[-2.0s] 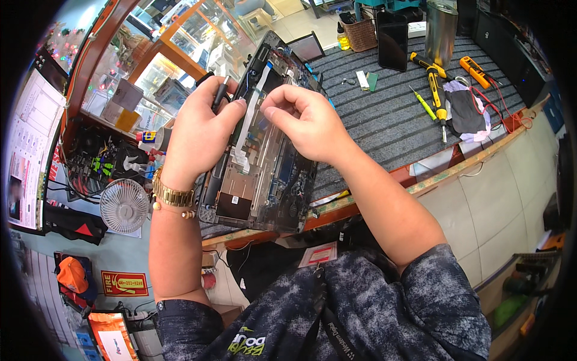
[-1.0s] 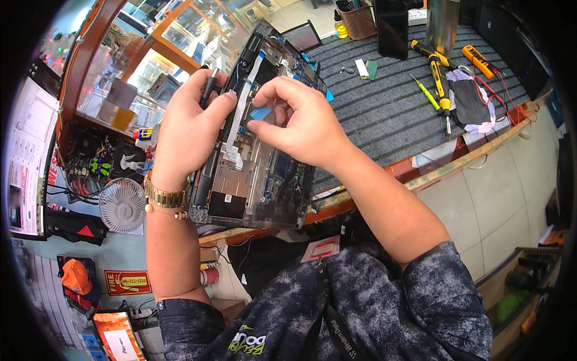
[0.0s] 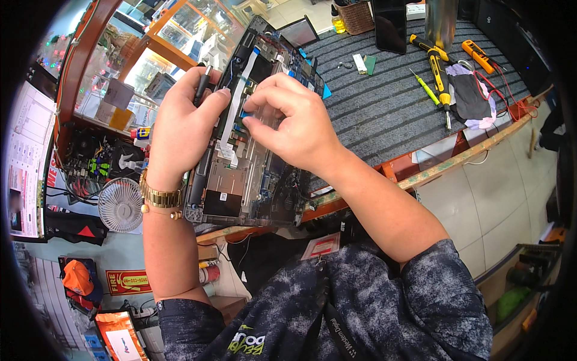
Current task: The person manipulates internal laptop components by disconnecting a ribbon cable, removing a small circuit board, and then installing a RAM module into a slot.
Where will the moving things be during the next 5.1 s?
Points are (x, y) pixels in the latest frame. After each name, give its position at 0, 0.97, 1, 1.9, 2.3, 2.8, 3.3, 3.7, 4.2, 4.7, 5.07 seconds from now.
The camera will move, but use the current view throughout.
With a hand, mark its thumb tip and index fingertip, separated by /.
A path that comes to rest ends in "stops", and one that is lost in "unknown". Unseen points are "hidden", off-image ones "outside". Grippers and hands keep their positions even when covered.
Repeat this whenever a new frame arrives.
black charger plug with cable: (202, 86) (201, 86) (202, 86) (202, 87) (202, 87) (202, 88) (205, 88) (216, 88) (222, 85) (224, 86) (213, 95)
left hand: (223, 93)/(219, 83) (222, 94)/(219, 83) (223, 93)/(219, 84) (225, 90)/(220, 85) (225, 92)/(220, 85) (224, 92)/(220, 84) (228, 94)/(223, 84) (234, 105)/(221, 81) (237, 108)/(221, 86) (240, 106)/(217, 90) (221, 111)/(223, 92)
right hand: (251, 123)/(250, 110) (252, 123)/(253, 111) (252, 123)/(252, 111) (255, 126)/(258, 107) (252, 124)/(257, 107) (250, 124)/(257, 108) (252, 117)/(256, 108) (251, 111)/(257, 107) (249, 110)/(256, 107) (245, 103)/(256, 104) (252, 134)/(253, 120)

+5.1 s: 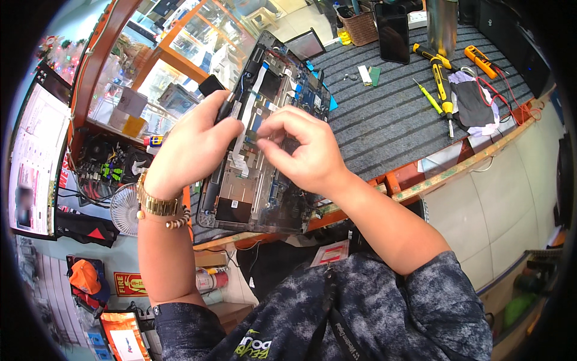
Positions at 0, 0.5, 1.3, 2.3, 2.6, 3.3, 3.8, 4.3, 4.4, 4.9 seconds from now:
left hand: (232, 124)/(234, 105) (227, 127)/(228, 101) (226, 131)/(229, 106) (233, 125)/(232, 103) (232, 125)/(231, 102) (232, 126)/(232, 103) (232, 126)/(233, 104) (240, 132)/(233, 100) stops
right hand: (261, 145)/(261, 132) (253, 147)/(258, 143) (258, 153)/(264, 146) (257, 148)/(257, 142) stops

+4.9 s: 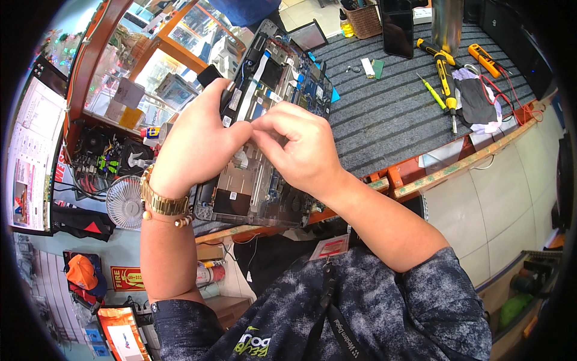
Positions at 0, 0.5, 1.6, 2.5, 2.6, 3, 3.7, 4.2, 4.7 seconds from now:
left hand: (243, 121)/(229, 85) (247, 122)/(228, 89) (231, 120)/(233, 111) (235, 118)/(233, 98) (234, 117)/(230, 94) (233, 114)/(231, 89) (232, 116)/(234, 95) (234, 114)/(235, 93) (236, 114)/(233, 89)
right hand: (257, 134)/(258, 131) (260, 142)/(258, 133) (257, 146)/(252, 143) (256, 143)/(248, 139) (256, 142)/(249, 137) (256, 151)/(259, 141) (260, 149)/(263, 143) (261, 146)/(260, 140) (258, 144)/(254, 137)

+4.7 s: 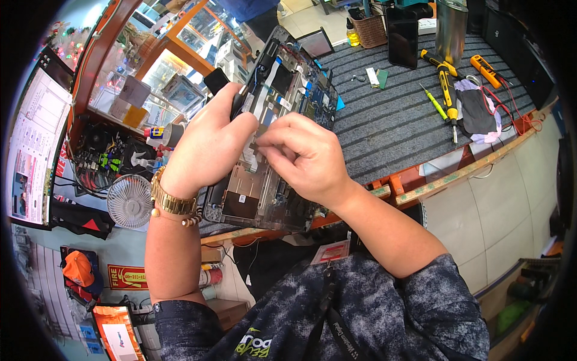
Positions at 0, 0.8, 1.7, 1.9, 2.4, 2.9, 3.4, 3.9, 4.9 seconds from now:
black charger plug with cable: (237, 102) (237, 102) hidden hidden hidden hidden (234, 105) (161, 166) (164, 208)
left hand: (246, 118)/(243, 93) (247, 117)/(246, 96) (248, 120)/(242, 96) (247, 122)/(240, 94) (249, 132)/(238, 92) (258, 138)/(241, 97) (263, 108)/(238, 105) (160, 165)/(179, 175) (153, 202)/(173, 201)
right hand: (266, 149)/(263, 141) (266, 148)/(261, 141) (264, 147)/(268, 139) (269, 144)/(273, 135) (264, 144)/(271, 133) (267, 142)/(272, 133) (289, 136)/(294, 126) (354, 148)/(354, 127) (262, 308)/(257, 291)

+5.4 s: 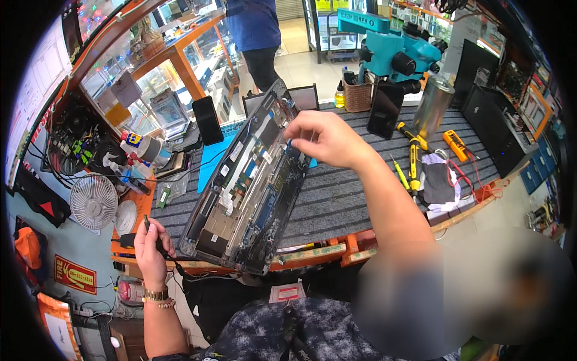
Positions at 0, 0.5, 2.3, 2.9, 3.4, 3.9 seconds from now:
black charger plug with cable: (150, 230) (147, 234) hidden hidden (188, 170) (210, 160)
left hand: (150, 225)/(158, 231) (149, 231)/(157, 236) (153, 234)/(160, 237) (155, 230)/(161, 233) (179, 167)/(197, 160) (230, 174)/(235, 149)

